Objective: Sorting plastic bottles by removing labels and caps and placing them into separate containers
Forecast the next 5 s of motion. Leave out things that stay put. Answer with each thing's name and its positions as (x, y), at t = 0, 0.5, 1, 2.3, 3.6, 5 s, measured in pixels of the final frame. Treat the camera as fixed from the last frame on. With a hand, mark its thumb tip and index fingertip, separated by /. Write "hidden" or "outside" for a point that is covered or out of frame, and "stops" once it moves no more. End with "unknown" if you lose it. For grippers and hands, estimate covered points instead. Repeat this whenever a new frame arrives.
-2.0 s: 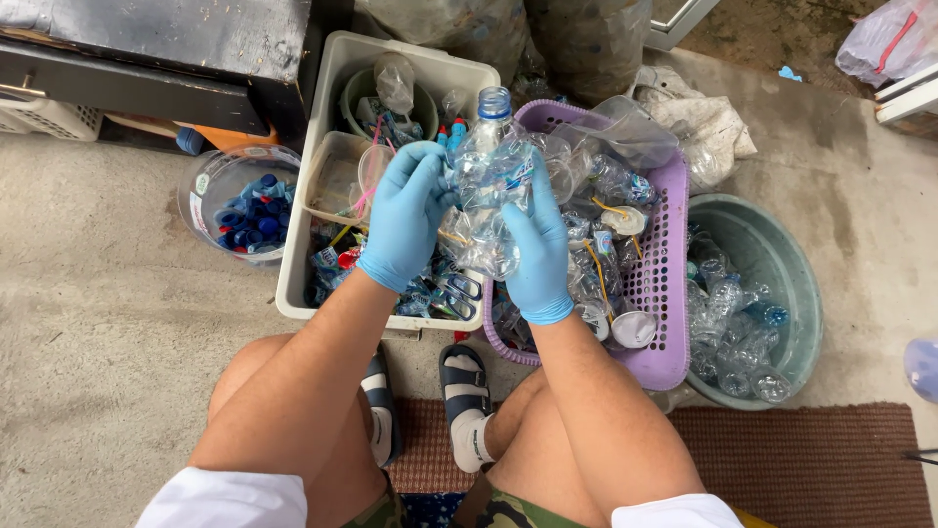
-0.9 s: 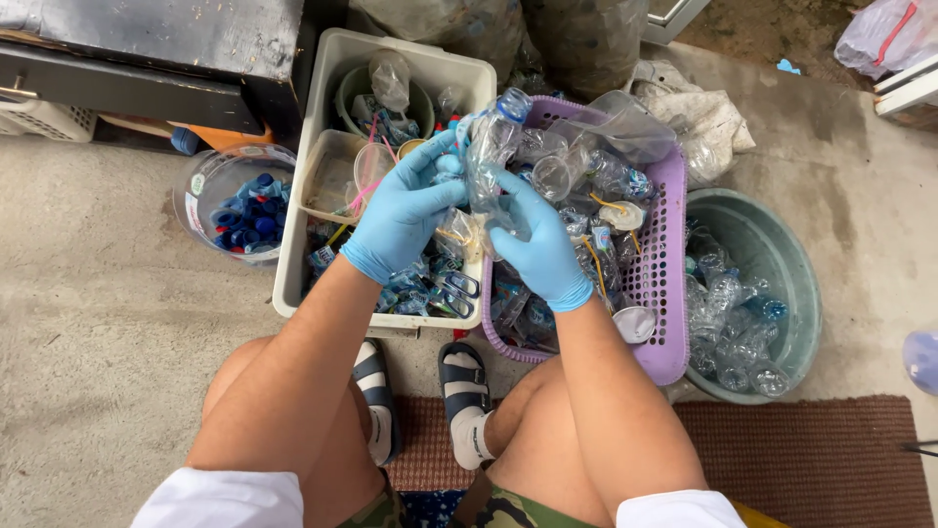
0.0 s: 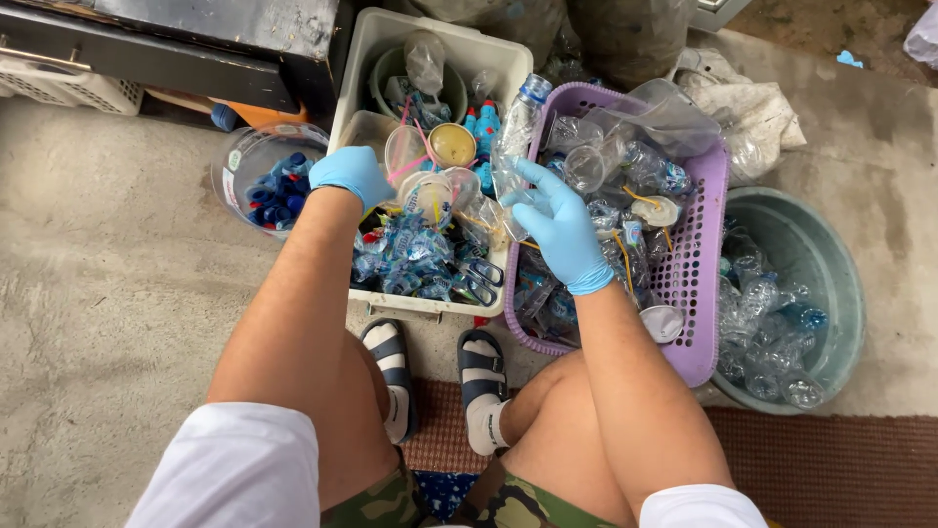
small clear plastic bottle: (516, 147) (539, 138) (745, 220) (747, 313) stops
clear Aqua water bottle: hidden hidden hidden (606, 259) (615, 230) (288, 173)
blue Aqua label: hidden hidden hidden hidden (619, 232) (262, 141)
dark-handled scissors: (472, 276) (472, 276) hidden hidden hidden (470, 220)
left hand: (390, 185)/(371, 172) (466, 156)/(455, 137) (545, 146)/(548, 140) (564, 230)/(567, 208) (568, 272)/(612, 191) (212, 170)/(287, 45)
right hand: (521, 212)/(515, 165) (548, 192)/(558, 163) (732, 251)/(738, 259) (619, 274)/(631, 259) (642, 232)/(651, 216) (501, 244)/(500, 235)

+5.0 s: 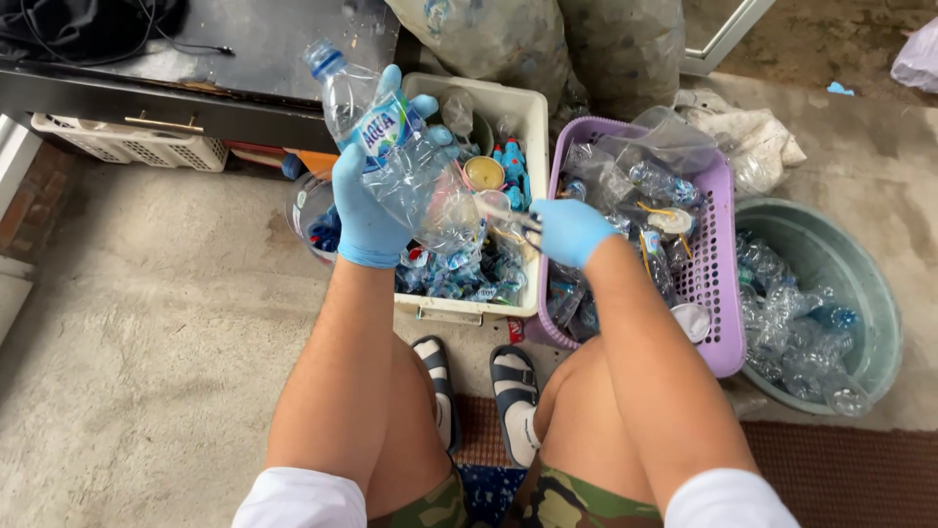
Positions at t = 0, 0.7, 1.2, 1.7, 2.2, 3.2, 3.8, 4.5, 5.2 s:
clear Aqua water bottle: (399, 154) (437, 127) (455, 135) (446, 141) (406, 146) (509, 179) (515, 174) (517, 182) (516, 174)
blue Aqua label: (384, 132) (433, 116) (450, 118) (442, 127) (398, 119) (508, 152) (510, 151) (521, 147) (518, 147)
dark-handled scissors: (513, 220) (506, 216) (512, 211) (505, 221) (520, 248) stops
left hand: (360, 144)/(399, 72) (430, 125)/(450, 87) (452, 141)/(471, 91) (440, 143)/(455, 92) (404, 116)/(395, 97) (510, 161)/(503, 146) (500, 157)/(496, 156) (478, 148)/(470, 148) (500, 167)/(493, 159)
right hand: (540, 238)/(538, 231) (524, 243)/(486, 235) (522, 237)/(496, 230) (505, 255)/(495, 233) (531, 265)/(533, 257) (515, 186)/(511, 168) (532, 178)/(532, 163) (544, 173)/(541, 157) (507, 190)/(533, 157)

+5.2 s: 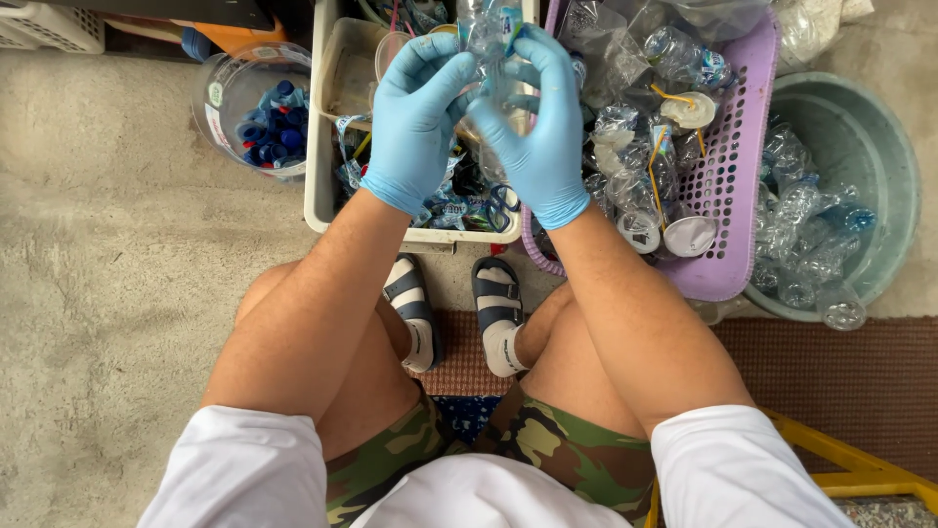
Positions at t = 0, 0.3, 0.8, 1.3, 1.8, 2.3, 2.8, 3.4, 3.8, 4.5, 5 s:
clear Aqua water bottle: (490, 73) (492, 77) (493, 68) (489, 92) (485, 59) (478, 64) (521, 55) (483, 83) (453, 82) (501, 78) (763, 124)
blue Aqua label: (491, 26) (493, 68) (444, 75) (431, 64) (420, 56) (422, 61) hidden hidden hidden hidden hidden
left hand: (465, 61)/(455, 47) (472, 63)/(465, 47) (483, 75)/(471, 67) (473, 74)/(439, 15) (446, 54)/(437, 49) (457, 63)/(436, 47) (387, 136)/(392, 138) (415, 69)/(397, 64) (419, 43)/(412, 39) (490, 29)/(450, 46) (616, 55)/(600, 49)
right hand: (476, 101)/(514, 44) (490, 112)/(497, 51) (497, 98)/(510, 43) (501, 104)/(516, 35) (449, 111)/(515, 22) (477, 136)/(469, 53) (518, 111)/(514, 46) (495, 103)/(485, 86) (453, 148)/(474, 66) (516, 155)/(553, 69) (748, 164)/(799, 139)

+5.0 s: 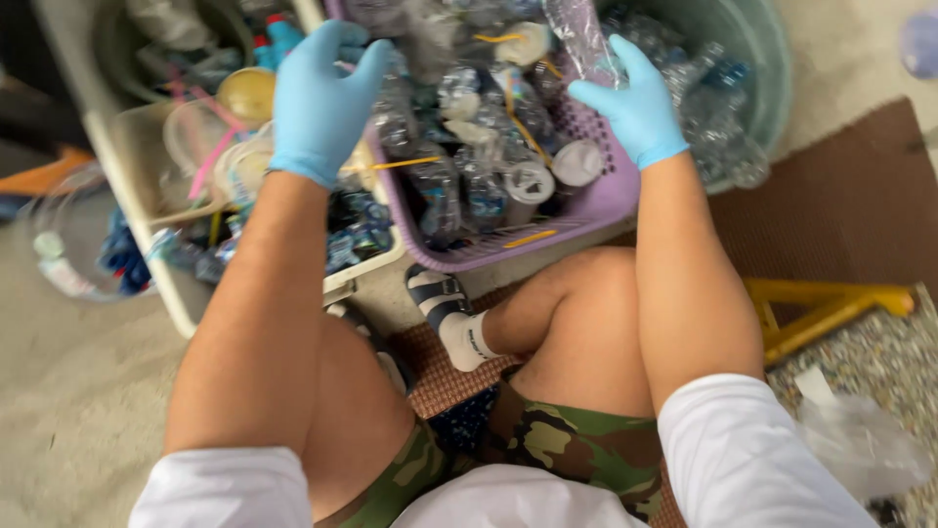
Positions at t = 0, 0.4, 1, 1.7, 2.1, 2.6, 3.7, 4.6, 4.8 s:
clear Aqua water bottle: (580, 37) (674, 105) (680, 71) stops
large crushed clear bottle: hidden hidden hidden hidden hidden (497, 143) (331, 248) (317, 179) (310, 183)
small bottle cap: hidden hidden hidden hidden hidden (434, 115) hidden hidden (276, 182)
light blue barcode label: hidden hidden hidden hidden hidden (508, 164) (299, 274) hidden hidden
left hand: (380, 48)/(365, 47) (428, 74)/(416, 73) (440, 151)/(423, 133) (408, 186)/(393, 162) (401, 182)/(385, 157) (400, 176)/(386, 144) (285, 244)/(292, 220) (286, 190)/(267, 146) (273, 190)/(271, 164)
right hand: (574, 88)/(613, 39) (675, 145)/(715, 143) (658, 80)/(655, 64) (438, 188)/(452, 171) (432, 198)/(451, 160) (516, 135)/(526, 119) (334, 298)/(276, 207) (304, 241)/(277, 168) (323, 238)/(298, 176)

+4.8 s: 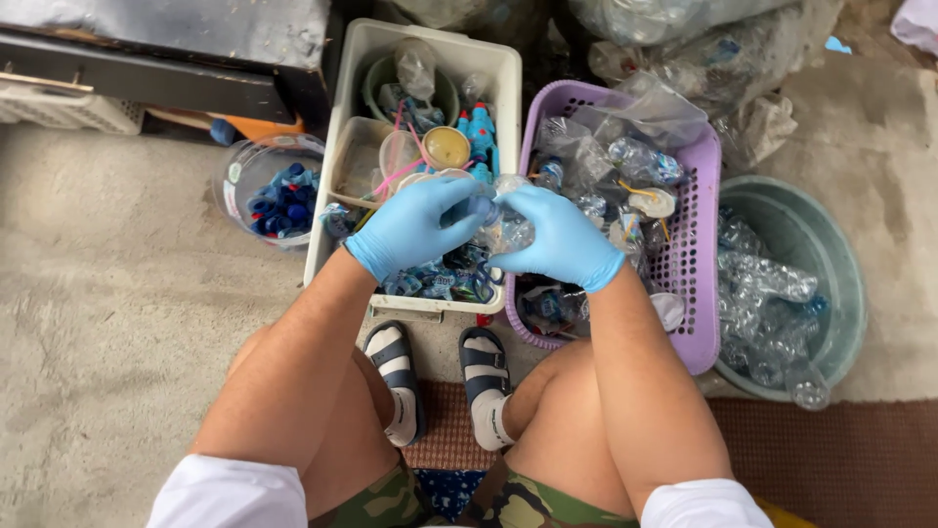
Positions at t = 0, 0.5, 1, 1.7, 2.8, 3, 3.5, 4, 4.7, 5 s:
dark-handled scissors: hidden hidden hidden hidden hidden hidden (520, 221) (496, 234) stops
large crushed clear bottle: (503, 220) (501, 232) (499, 221) (500, 235) (410, 129) (391, 119) (355, 98) (343, 91) (369, 120) (361, 116)
small bottle cap: (481, 208) (331, 159) hidden hidden hidden hidden hidden hidden hidden hidden
light blue barcode label: hidden hidden hidden hidden (431, 157) (408, 146) (375, 111) (376, 127) (389, 142) (380, 142)
left hand: (483, 212)/(491, 196) (336, 157)/(341, 152) (284, 151)/(264, 139) (490, 302)/(503, 210) (397, 129)/(428, 115) (369, 120)/(388, 87) (334, 92)/(362, 61) (364, 131)/(346, 92) (358, 130)/(355, 95) (349, 119)/(351, 82)
right hand: (483, 261)/(489, 211) (477, 264)/(485, 211) (483, 244)/(486, 194) (493, 251)/(490, 196) (470, 287)/(470, 294) (512, 278)/(500, 281) (527, 261)/(511, 234) (510, 259)/(491, 255) (500, 256)/(477, 248) (493, 264)/(484, 254)

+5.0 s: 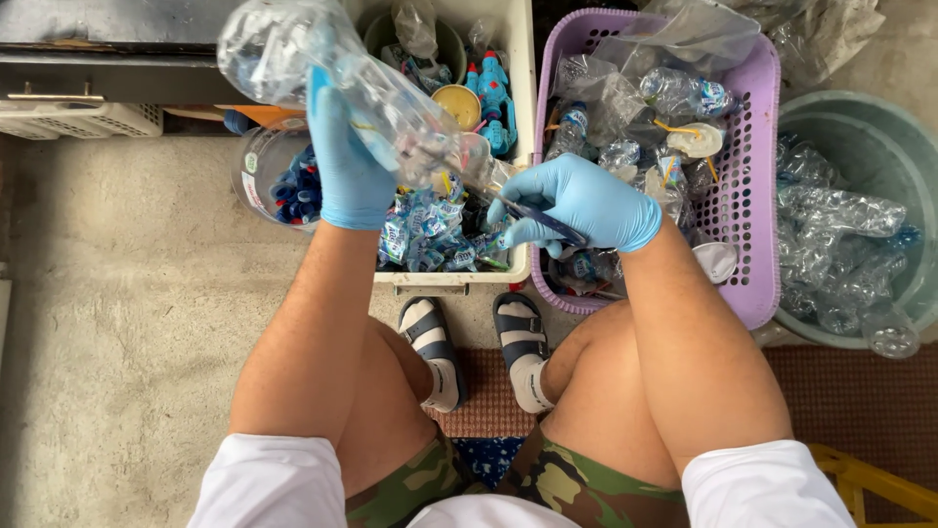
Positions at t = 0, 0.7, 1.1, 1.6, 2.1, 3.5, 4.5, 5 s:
dark-handled scissors: (501, 201) (499, 227) hidden hidden hidden hidden hidden hidden
large crushed clear bottle: (344, 88) (317, 75) (449, 104) (484, 89) (466, 111) (507, 90) (452, 87) (453, 81)
light blue barcode label: (369, 114) (345, 93) (471, 139) (495, 122) (478, 134) (507, 115) (453, 131) (452, 118)
left hand: (329, 94)/(330, 50) (320, 77)/(307, 39) (445, 116)/(442, 73) (495, 156)/(486, 138) (461, 134)/(456, 127) (445, 154)/(442, 135) (460, 130)/(463, 110) (453, 134)/(431, 131)
right hand: (502, 236)/(493, 225) (501, 237)/(509, 230) (468, 219)/(478, 91) (480, 189)/(524, 81) (479, 217)/(503, 95) (512, 184)/(537, 85) (496, 185)/(496, 100) (494, 161)/(529, 68)

